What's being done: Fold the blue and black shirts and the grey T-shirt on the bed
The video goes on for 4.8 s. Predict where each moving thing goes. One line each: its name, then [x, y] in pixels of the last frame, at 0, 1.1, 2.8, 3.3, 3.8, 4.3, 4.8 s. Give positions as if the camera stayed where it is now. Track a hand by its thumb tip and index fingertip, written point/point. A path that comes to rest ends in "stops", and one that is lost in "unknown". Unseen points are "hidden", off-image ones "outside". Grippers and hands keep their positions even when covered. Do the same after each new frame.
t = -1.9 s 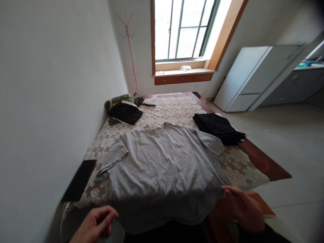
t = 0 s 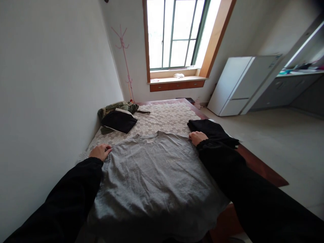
grey T-shirt: [154, 184] [155, 182] [160, 234] outside outside [150, 180] [151, 180]
right hand: [192, 139]/[190, 140] [188, 139]/[187, 139] outside unknown

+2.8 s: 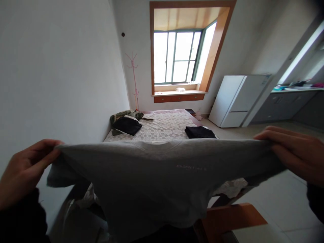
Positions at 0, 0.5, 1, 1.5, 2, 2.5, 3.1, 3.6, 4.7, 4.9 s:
grey T-shirt: [157, 189] [159, 190] [161, 191] [151, 173] [152, 174] [152, 173] stops

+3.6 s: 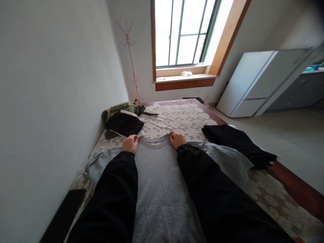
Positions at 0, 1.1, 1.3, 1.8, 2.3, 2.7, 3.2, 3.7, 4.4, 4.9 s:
left hand: [137, 139]/[137, 138] [144, 146]/[142, 139] [145, 146]/[142, 138] [145, 146]/[142, 138] [140, 151]/[135, 143] [132, 155]/[126, 147] [134, 155]/[130, 146] [138, 160]/[140, 151] [205, 168]/[202, 157] [205, 157]/[205, 149]
right hand: [171, 136]/[170, 135] [164, 142]/[165, 136] [164, 143]/[165, 135] [165, 146]/[170, 137] [175, 148]/[177, 139] [177, 150]/[181, 141] [181, 151]/[187, 142] [182, 153]/[187, 143] [241, 175]/[241, 173] [239, 178]/[239, 169]

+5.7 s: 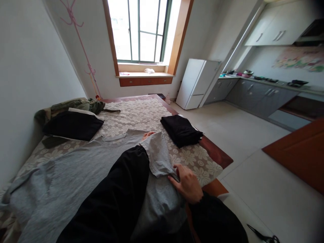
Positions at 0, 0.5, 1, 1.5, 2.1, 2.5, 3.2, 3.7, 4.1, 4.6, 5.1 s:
left hand: [154, 140]/[156, 134] [155, 141]/[160, 135] [156, 141]/[161, 135] [156, 141]/[161, 135] [156, 141]/[160, 135] [158, 131]/[160, 135] [161, 131]/[159, 133] [165, 135]/[165, 133] [186, 173]/[186, 172] [188, 174]/[188, 175] [185, 170]/[189, 172]
right hand: [171, 176]/[172, 170] [183, 184]/[182, 173] [189, 202]/[192, 196] [196, 205]/[196, 206] [191, 197]/[192, 197] [191, 197]/[191, 197] [201, 198]/[204, 199] [199, 199]/[198, 196] [199, 198]/[197, 196] [201, 197]/[198, 194] [201, 196]/[196, 194]

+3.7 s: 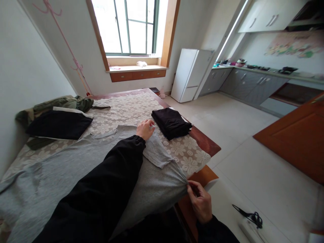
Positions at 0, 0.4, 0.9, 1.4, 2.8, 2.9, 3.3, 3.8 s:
grey T-shirt: [99, 175] [96, 176] [96, 179] [95, 179] [101, 182] stops
left hand: [155, 128]/[155, 126] [174, 164]/[174, 162] [176, 164]/[176, 164] [174, 161]/[177, 162] [177, 167]/[181, 166] [178, 169]/[181, 168] [182, 172]/[182, 172] [183, 170]/[184, 170]
right hand: [187, 186]/[187, 183] [187, 185]/[186, 183] [189, 184]/[187, 182] [188, 183]/[185, 182] [189, 185]/[186, 185] [188, 185]/[184, 185] [189, 186]/[187, 189] [184, 195]/[182, 195]

